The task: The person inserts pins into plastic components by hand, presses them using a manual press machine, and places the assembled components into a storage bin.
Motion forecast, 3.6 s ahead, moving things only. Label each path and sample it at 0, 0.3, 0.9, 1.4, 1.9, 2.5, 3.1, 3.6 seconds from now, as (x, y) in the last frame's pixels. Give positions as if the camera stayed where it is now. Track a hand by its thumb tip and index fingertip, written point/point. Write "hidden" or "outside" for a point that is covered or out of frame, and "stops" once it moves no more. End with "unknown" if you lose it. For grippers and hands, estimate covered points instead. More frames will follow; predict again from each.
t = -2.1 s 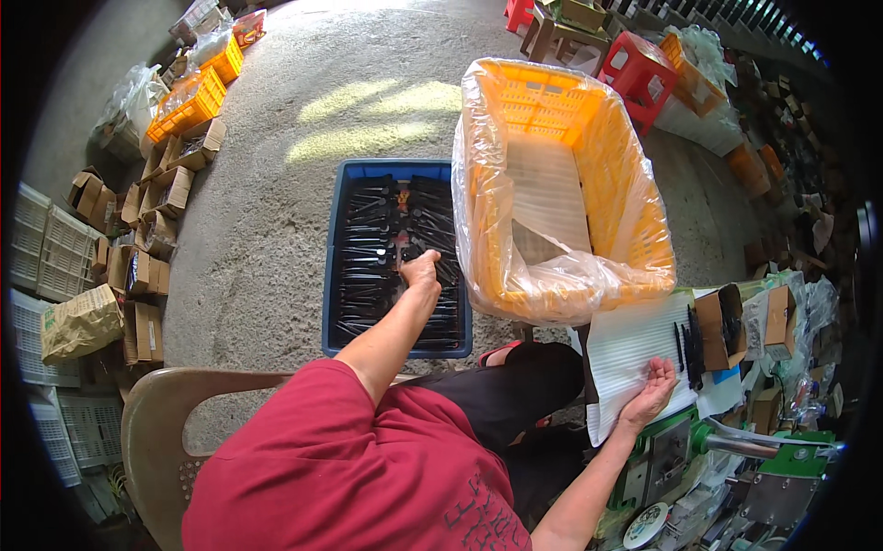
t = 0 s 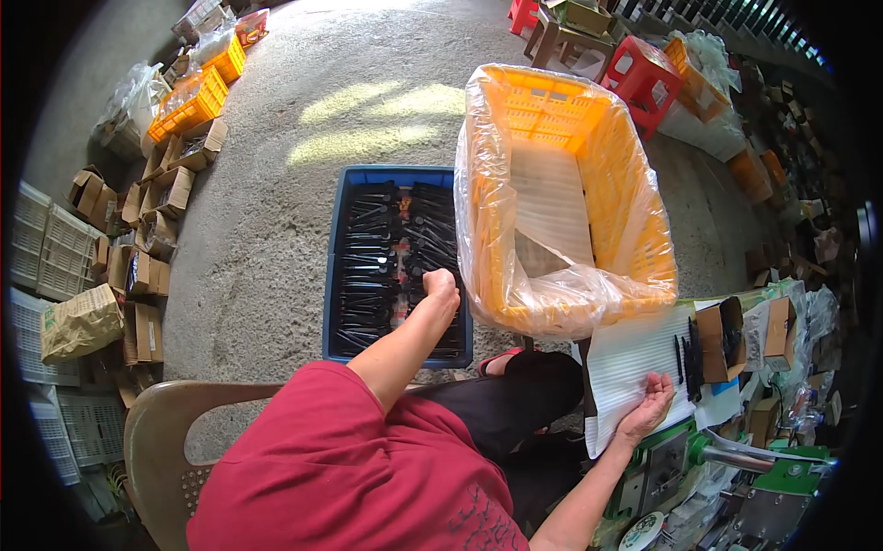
left hand: (444, 272)/(440, 267) (430, 280)/(430, 267) (407, 237)/(411, 235) (406, 234)/(413, 230) (424, 239)/(437, 233) (423, 248)/(435, 243) (401, 237)/(416, 229) (395, 261)/(407, 244)

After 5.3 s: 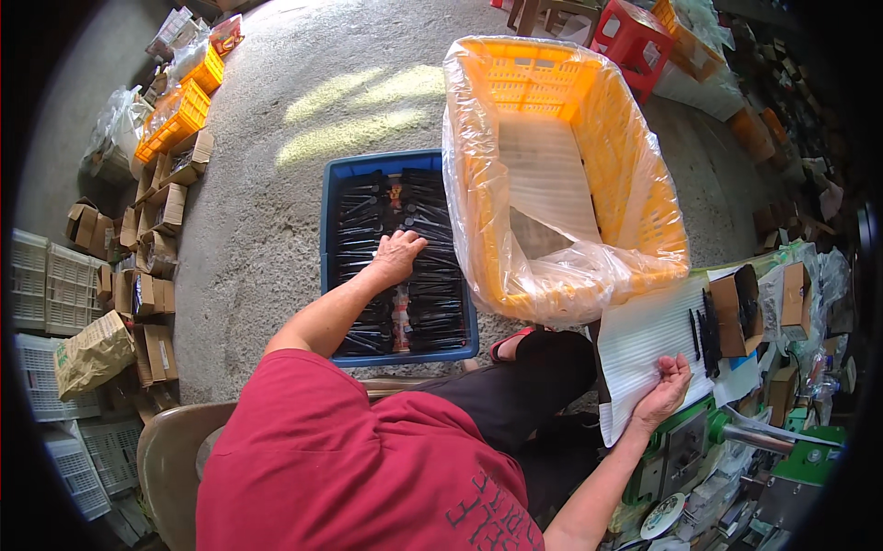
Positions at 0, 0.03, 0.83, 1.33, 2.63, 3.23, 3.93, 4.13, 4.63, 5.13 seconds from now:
black plastic strip component: (694, 335) (694, 335) (694, 335) (694, 335) (689, 329) (694, 364) (625, 445) stops
left hand: (407, 255)/(425, 242) (405, 254)/(423, 241) (434, 320)/(452, 311) (456, 334)/(474, 330) (676, 321)/(686, 323) (684, 368)/(694, 358) (603, 371)/(628, 347) (568, 298)/(594, 274) (576, 280)/(594, 267) (572, 286)/(592, 271)
right hand: (690, 375)/(679, 354) (690, 374)/(679, 354) (676, 360)/(675, 347) (662, 402)/(664, 389) (599, 487)/(600, 483) (603, 486)/(606, 480) (614, 462)/(606, 461) stops

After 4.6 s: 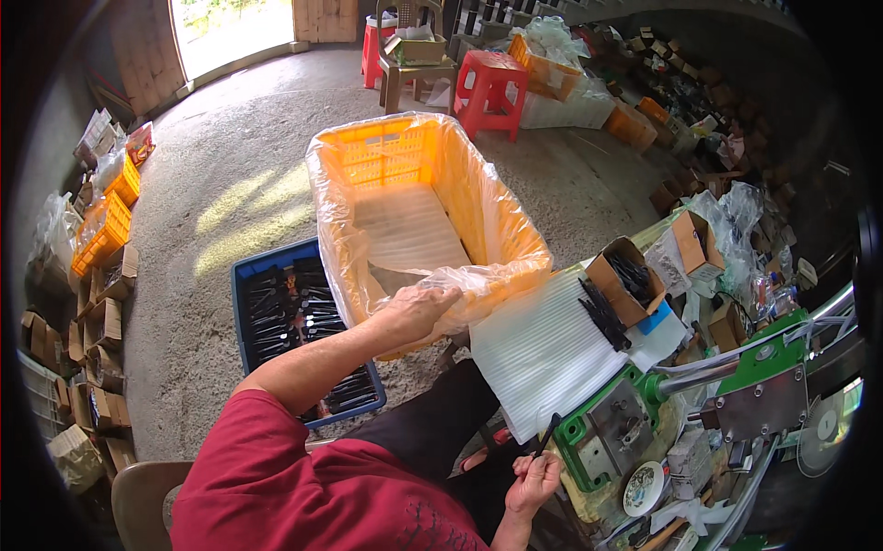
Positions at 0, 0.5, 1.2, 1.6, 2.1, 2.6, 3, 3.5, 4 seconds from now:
black plastic strip component: (546, 437) (546, 437) (539, 436) (536, 438) (537, 440) (533, 440) (537, 436) (546, 445) (545, 454)
left hand: (439, 310)/(454, 295) (439, 316)/(454, 299) (435, 344)/(453, 306) (428, 351)/(445, 309) (463, 372)/(476, 346) (534, 461)/(543, 454) (540, 453)/(546, 450) (549, 460)/(558, 455) (540, 466)/(548, 466)
right hand: (545, 455)/(538, 456) (544, 455)/(537, 457) (537, 457)/(532, 453) (534, 459)/(531, 455) (535, 461)/(531, 457) (530, 463)/(525, 459) (541, 466)/(531, 460) (550, 471)/(539, 466) (555, 471)/(537, 469)

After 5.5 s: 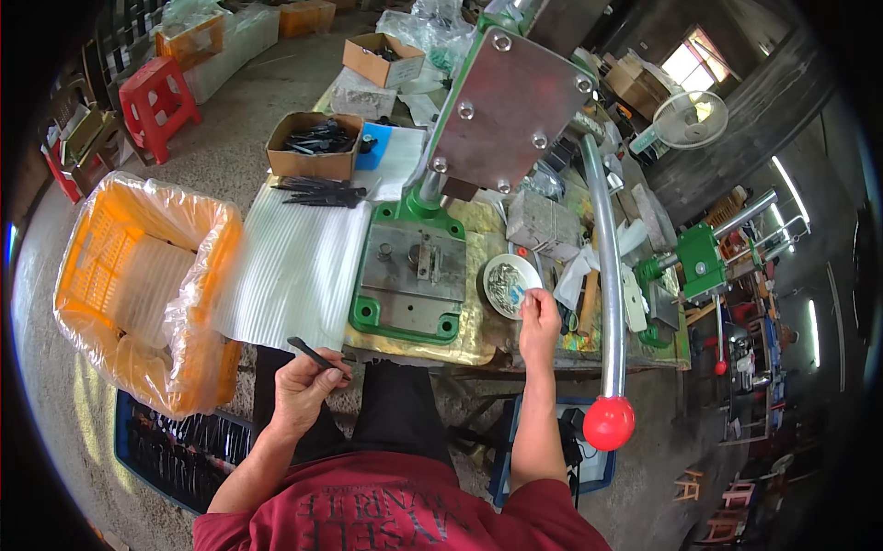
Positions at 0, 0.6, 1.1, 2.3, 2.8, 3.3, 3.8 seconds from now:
black plastic strip component: (317, 358) (323, 366) (329, 369) (327, 367) (340, 367) (367, 358) (376, 367)
small metal pin: hidden hidden hidden (525, 283) (524, 293) (445, 340) (387, 368)
left hand: (339, 371)/(339, 355) (341, 378)/(342, 367) (346, 381)/(347, 370) (345, 380)/(347, 371) (355, 380)/(359, 371) (381, 374)/(383, 366) (377, 380)/(373, 368)
right hand: (532, 293)/(527, 295) (523, 299)/(525, 297) (520, 301)/(521, 299) (525, 284)/(527, 276) (529, 286)/(527, 284) (451, 326)/(450, 331) (388, 364)/(393, 372)

